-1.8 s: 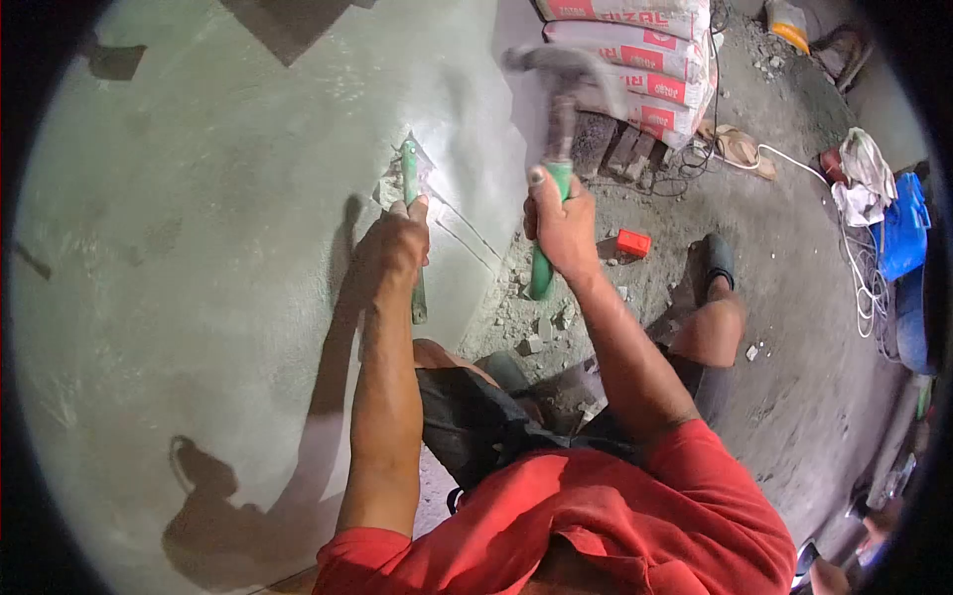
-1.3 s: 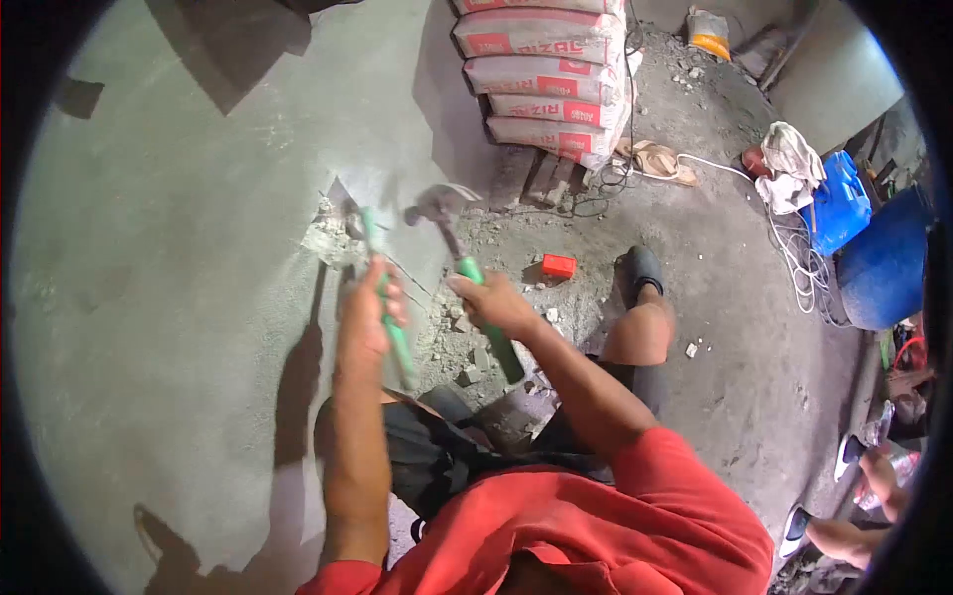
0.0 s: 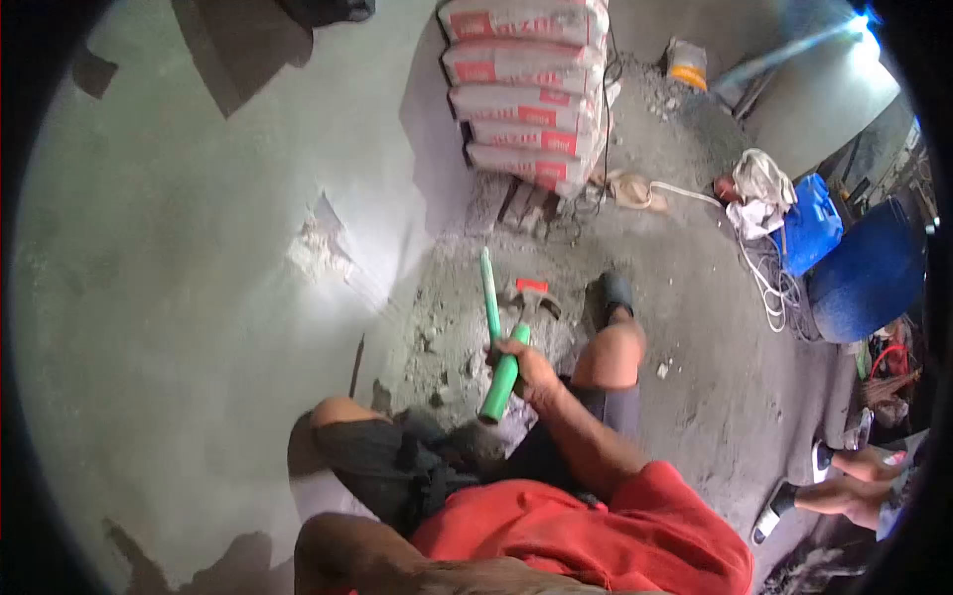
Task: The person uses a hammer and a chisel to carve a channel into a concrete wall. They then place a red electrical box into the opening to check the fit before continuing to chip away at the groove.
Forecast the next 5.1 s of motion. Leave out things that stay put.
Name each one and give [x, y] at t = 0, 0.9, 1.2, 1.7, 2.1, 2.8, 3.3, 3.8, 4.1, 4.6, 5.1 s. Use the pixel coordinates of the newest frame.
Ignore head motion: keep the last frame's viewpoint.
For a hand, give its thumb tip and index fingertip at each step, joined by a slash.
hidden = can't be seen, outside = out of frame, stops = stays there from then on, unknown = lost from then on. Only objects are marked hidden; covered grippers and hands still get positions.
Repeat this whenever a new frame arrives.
claw hammer with green handle: [515, 345] [495, 370] [495, 368] [497, 363] [476, 268] [415, 273] [455, 289] [473, 281] [471, 282] [483, 282] [436, 263]
chisel with green pipe handle: [493, 320] [334, 314] [379, 332] [311, 295] [304, 290] [308, 286] [337, 297] [310, 281] [299, 267] [310, 280] [333, 269]
left hand: outside [343, 309]/[340, 321] [371, 327]/[365, 338] [318, 292]/[314, 309] [308, 287]/[298, 301] [315, 285]/[302, 296] [345, 301]/[333, 312] [318, 281]/[302, 293] [311, 273]/[300, 293] [318, 274]/[302, 285] [338, 268]/[321, 276]
right hand: [498, 340]/[490, 342] [474, 379]/[486, 381] [478, 369]/[489, 379] [485, 355]/[489, 371] [461, 272]/[460, 287] [389, 266]/[391, 275] [446, 282]/[444, 304] [469, 268]/[460, 294] [466, 270]/[458, 295] [479, 269]/[470, 293] [415, 255]/[408, 271]

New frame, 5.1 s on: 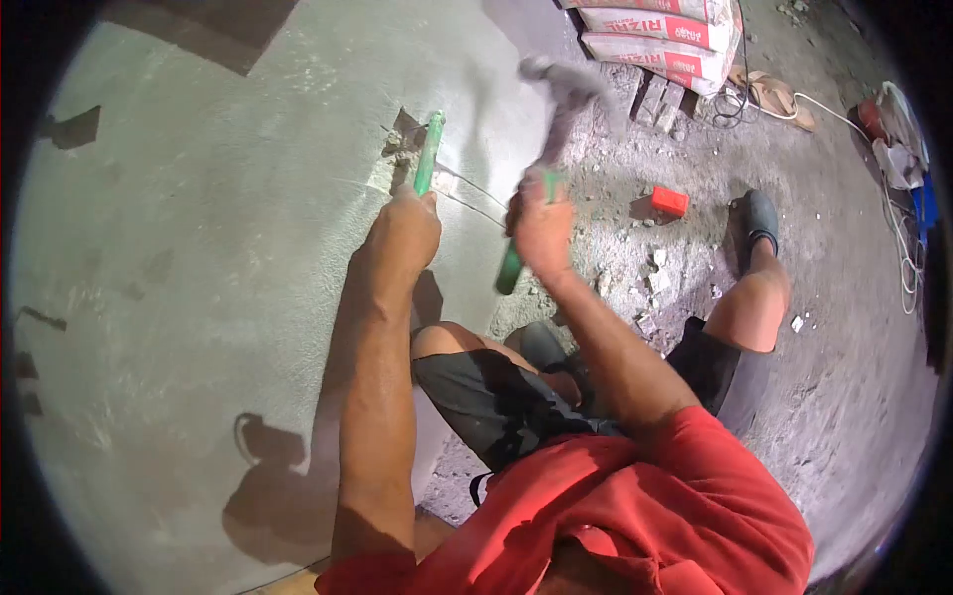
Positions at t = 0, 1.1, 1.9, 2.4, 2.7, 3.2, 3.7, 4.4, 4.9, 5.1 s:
claw hammer with green handle: [545, 178] [523, 180] [623, 113] [613, 130] [599, 159] [496, 202] [588, 160] [543, 169] [567, 139] [521, 192]
chisel with green pipe handle: [420, 193] [426, 192] [423, 195] [450, 232] [417, 203] stops
left hand: [424, 192]/[408, 202] [432, 184]/[424, 198] [427, 194]/[418, 208] [446, 223]/[430, 227] [421, 199]/[408, 202] [412, 206]/[408, 217] [420, 206]/[407, 218] stops
right hand: [516, 171]/[512, 189] [506, 165]/[511, 191] [581, 107]/[557, 137] [586, 119]/[581, 151] [582, 147]/[578, 177] [484, 196]/[499, 194] [563, 146]/[556, 177] [517, 167]/[523, 177] [542, 135]/[544, 160] [501, 185]/[506, 195]

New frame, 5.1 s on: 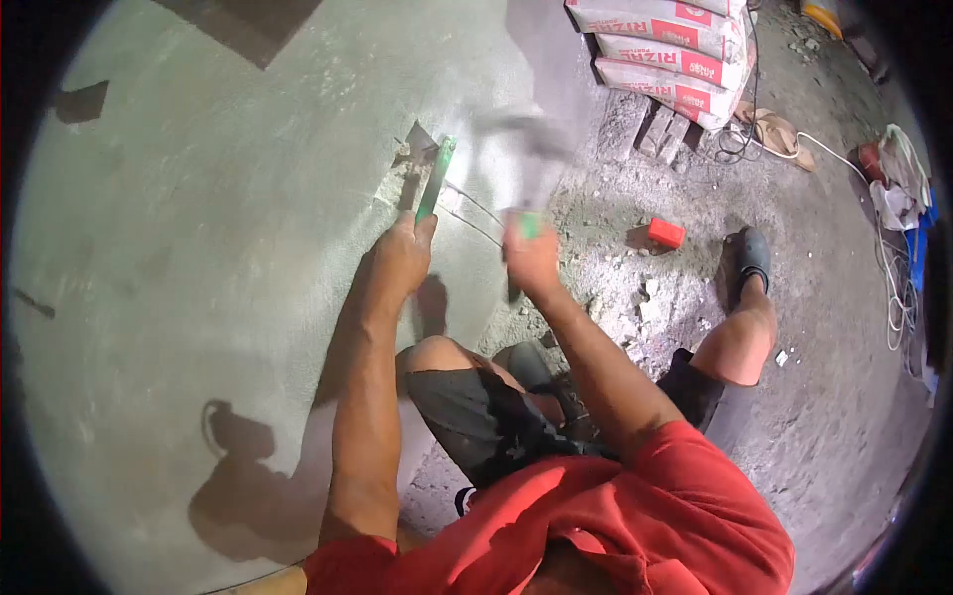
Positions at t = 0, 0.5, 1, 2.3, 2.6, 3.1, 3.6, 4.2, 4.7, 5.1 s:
claw hammer with green handle: [529, 219] [503, 223] [507, 222] [600, 225] [714, 248] [749, 274] [737, 278] [737, 271] [647, 206] [516, 225]
chisel with green pipe handle: [421, 219] [428, 213] [434, 210] [416, 236] [554, 284] [422, 268] [455, 274] [443, 252] [445, 234] [439, 230]
left hand: [427, 217]/[413, 229] [433, 212]/[420, 226] [440, 208]/[426, 221] [428, 231]/[421, 240] [551, 291]/[548, 296] [432, 263]/[420, 258] [466, 271]/[457, 274] [455, 243]/[446, 251] [453, 225]/[455, 235] [454, 215]/[454, 225]
right hand: [510, 210]/[513, 220] [505, 205]/[513, 214] [513, 203]/[517, 221] [581, 213]/[585, 246] [697, 236]/[694, 250] [752, 246]/[752, 250] [740, 250]/[735, 254] [738, 251]/[733, 253] [634, 203]/[626, 208] [507, 204]/[510, 226]

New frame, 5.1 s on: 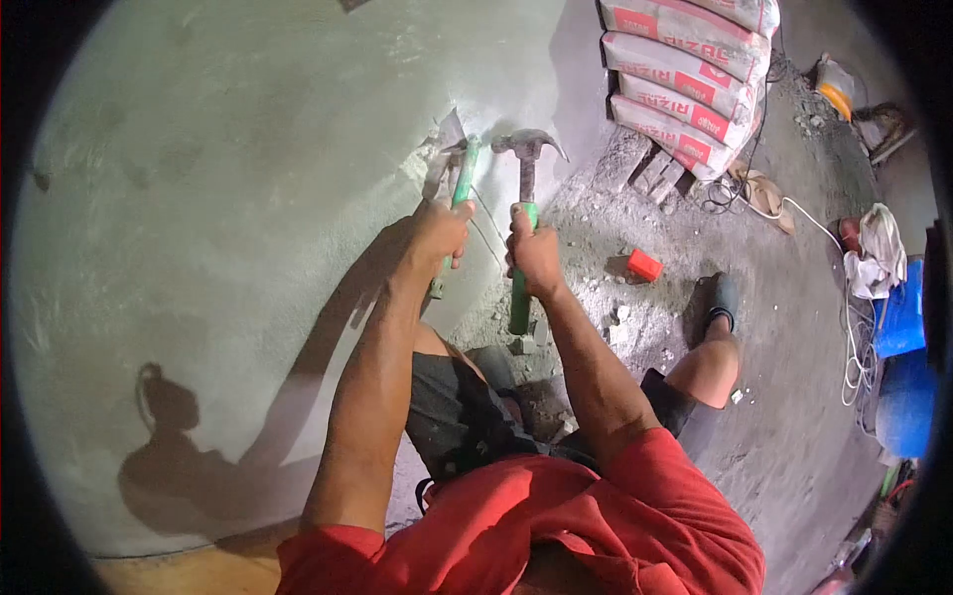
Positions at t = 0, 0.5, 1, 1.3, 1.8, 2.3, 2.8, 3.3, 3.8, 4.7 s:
claw hammer with green handle: [526, 223] [540, 221] [545, 215] [652, 242] [648, 283] [637, 245] [546, 178] [553, 211] [605, 253] [586, 226]
chisel with green pipe handle: [454, 213] [455, 211] [451, 215] [484, 243] [455, 220] [447, 199] [446, 194] [468, 237] [447, 204] [446, 198]
left hand: [473, 201]/[469, 211] [473, 202]/[468, 214] [470, 206]/[465, 221] [492, 244]/[492, 249] [465, 212]/[453, 222] [458, 195]/[447, 208] [452, 192]/[446, 202] [462, 213]/[484, 241] [456, 201]/[444, 212] [453, 194]/[437, 201]
right hand: [522, 202]/[519, 223] [529, 200]/[528, 221] [537, 192]/[531, 217] [647, 221]/[635, 240] [645, 262]/[630, 277] [606, 248]/[612, 244] [512, 181]/[528, 188] [531, 216]/[542, 225] [605, 238]/[594, 260] [540, 212]/[536, 222]

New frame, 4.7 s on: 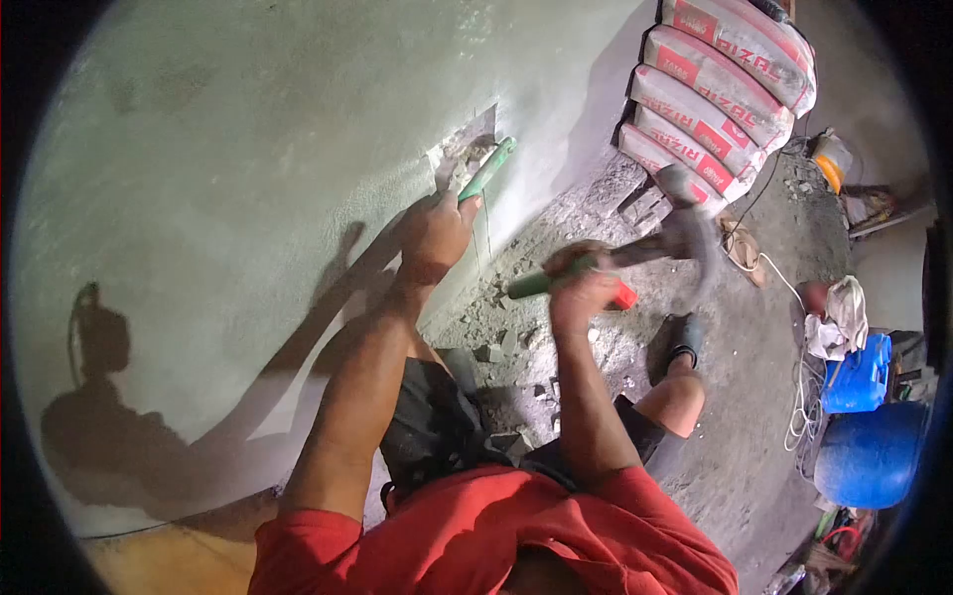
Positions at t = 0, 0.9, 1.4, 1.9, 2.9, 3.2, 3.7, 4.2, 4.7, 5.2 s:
claw hammer with green handle: [610, 260] [667, 230] [696, 244] [674, 239] [644, 213] [631, 233] [550, 222] [554, 200] [557, 217] [607, 292]
chisel with green pipe handle: [465, 196] [471, 181] [482, 195] [463, 193] [494, 217] [473, 203] [472, 194] [481, 189] [479, 195] [477, 214]
left hand: [476, 195]/[452, 197] [485, 176]/[457, 191] [495, 193]/[476, 202] [472, 195]/[456, 208] [501, 209]/[498, 227] [484, 197]/[476, 213] [482, 190]/[472, 208] [494, 182]/[483, 199] [492, 189]/[481, 204] [486, 211]/[473, 225]
right hand: [571, 238]/[558, 244] [676, 206]/[635, 215] [715, 230]/[672, 232] [686, 231]/[644, 244] [642, 217]/[620, 226] [625, 231]/[609, 244] [542, 217]/[551, 222] [553, 189]/[562, 198] [552, 202]/[556, 217] [609, 274]/[594, 295]

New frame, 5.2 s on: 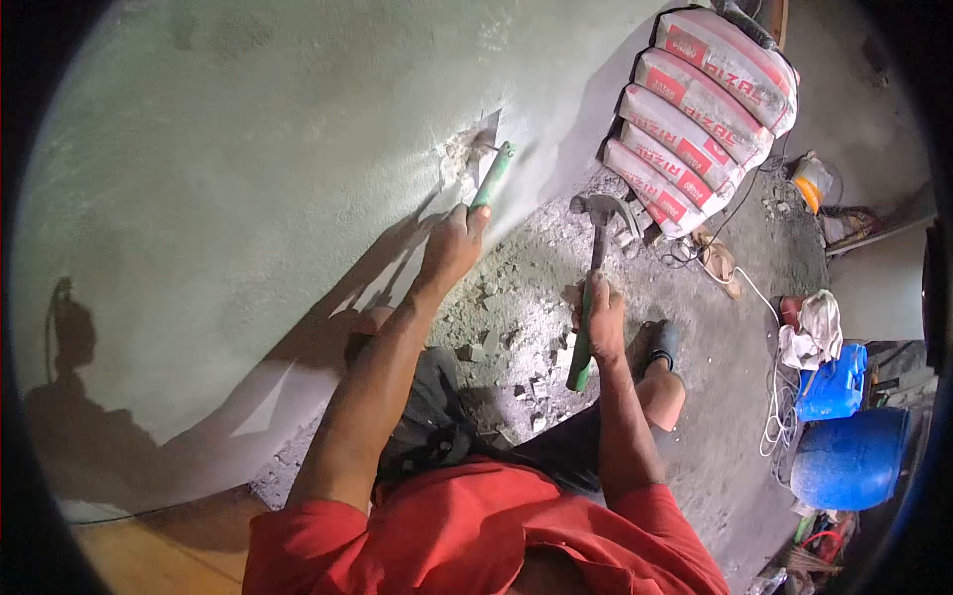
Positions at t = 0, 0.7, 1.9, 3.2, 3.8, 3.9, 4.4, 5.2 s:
claw hammer with green handle: [594, 286] [539, 226] [617, 239] [542, 218] [595, 193] [640, 213] [625, 188] [572, 239]
chisel with green pipe handle: [476, 208] [464, 193] [466, 195] [467, 188] [474, 186] [474, 187] [477, 185] [475, 200]
left hand: [486, 205]/[471, 219] [472, 193]/[459, 206] [472, 195]/[458, 207] [472, 184]/[464, 203] [479, 185]/[473, 205] [480, 180]/[475, 200] [482, 179]/[478, 203] [484, 179]/[486, 212]
right hand: [597, 269]/[581, 289] [523, 224]/[532, 228] [590, 245]/[583, 251] [525, 208]/[533, 215] [567, 189]/[566, 202] [583, 192]/[574, 204] [570, 181]/[569, 187] [551, 226]/[563, 232]

